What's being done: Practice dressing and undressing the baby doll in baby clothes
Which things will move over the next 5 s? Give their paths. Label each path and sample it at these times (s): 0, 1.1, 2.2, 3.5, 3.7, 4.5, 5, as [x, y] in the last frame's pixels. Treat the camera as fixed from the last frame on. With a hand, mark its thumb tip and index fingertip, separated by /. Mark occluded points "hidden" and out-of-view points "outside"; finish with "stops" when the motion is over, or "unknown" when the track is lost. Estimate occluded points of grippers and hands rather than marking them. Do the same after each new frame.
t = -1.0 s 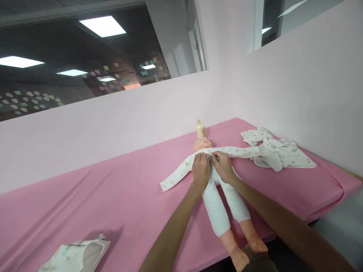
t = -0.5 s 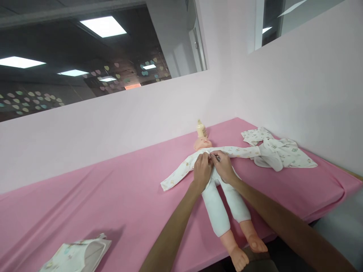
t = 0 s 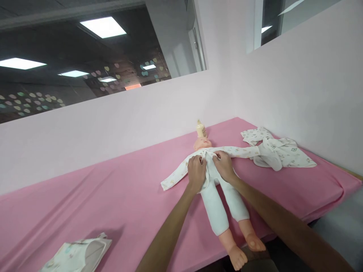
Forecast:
left hand: [203, 159]/[204, 163] [205, 161]/[209, 164] [205, 158]/[207, 162] [208, 170]/[211, 170] [209, 170]/[212, 170] [210, 166]/[208, 163] [208, 164]/[203, 160]
right hand: [215, 156]/[212, 156] [210, 158]/[207, 157] [209, 162]/[207, 158] [218, 165]/[214, 165] [217, 166]/[213, 165] [216, 172]/[208, 171] [214, 172]/[208, 168]

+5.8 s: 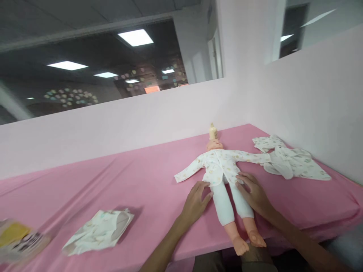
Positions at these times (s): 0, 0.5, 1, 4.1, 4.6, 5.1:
white patterned baby pants: [100, 231] [97, 233] [132, 213] [228, 242] [243, 231] [208, 265]
left hand: [210, 193]/[211, 186] [113, 235]/[112, 232] [109, 213]/[113, 204] outside outside [171, 229]/[170, 228]
right hand: [238, 184]/[236, 178] [246, 184]/[243, 181] [229, 219]/[225, 204] unknown

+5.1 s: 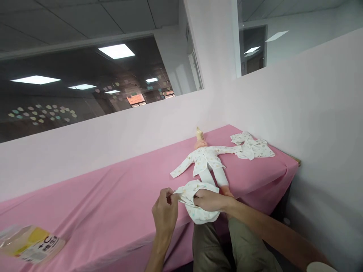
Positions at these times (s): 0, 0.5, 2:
white patterned baby pants: [196, 201] [190, 203] [190, 185]
left hand: [173, 196]/[173, 196] [162, 195]/[163, 195] [187, 142]/[190, 142]
right hand: [192, 205]/[195, 211] [204, 198]/[202, 197] [185, 167]/[189, 165]

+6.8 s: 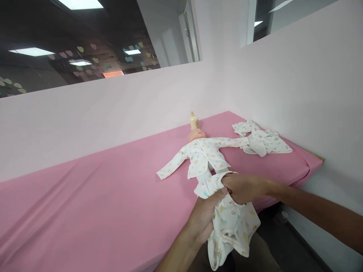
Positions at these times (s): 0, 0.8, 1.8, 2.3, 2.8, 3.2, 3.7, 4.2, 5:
baby doll: [207, 161] [209, 165] [210, 166] [210, 169] [209, 170] [209, 171] [207, 166] [208, 166] [214, 168]
white patterned baby pants: [229, 218] outside [228, 252] [216, 233] [217, 235] [219, 229] [214, 215] [212, 215] [238, 226]
left hand: [225, 189]/[227, 182] [199, 242]/[207, 227] [202, 213]/[212, 198] [211, 218]/[217, 207] [218, 222]/[215, 208] [218, 232]/[214, 214] [209, 217]/[195, 204] [204, 222]/[195, 208] [214, 182]/[208, 188]
right hand: [235, 196]/[234, 197] [227, 201]/[206, 202] [216, 261]/[205, 237] [225, 232]/[207, 215] [221, 223]/[213, 224] [216, 202]/[216, 204] [212, 201]/[203, 187] unknown

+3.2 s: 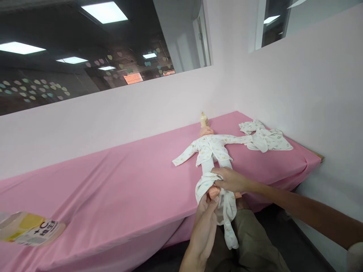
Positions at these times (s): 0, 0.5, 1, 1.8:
white patterned baby pants: [218, 196] [216, 190] [215, 192] [233, 197]
left hand: [217, 195]/[216, 186] [212, 192]/[202, 182] [208, 195]/[202, 186] [217, 165]/[212, 170]
right hand: [218, 180]/[218, 181] [215, 179]/[209, 170] unknown

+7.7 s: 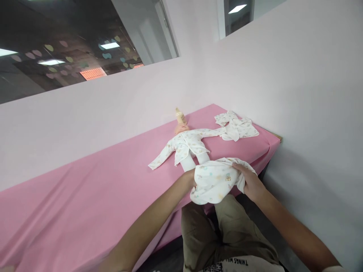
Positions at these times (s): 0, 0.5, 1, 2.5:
white patterned baby pants: [217, 180] [212, 189] [213, 187] [212, 194]
right hand: [230, 164]/[229, 162] [214, 178]/[208, 174] [218, 180]/[212, 170] [204, 213]/[198, 201]

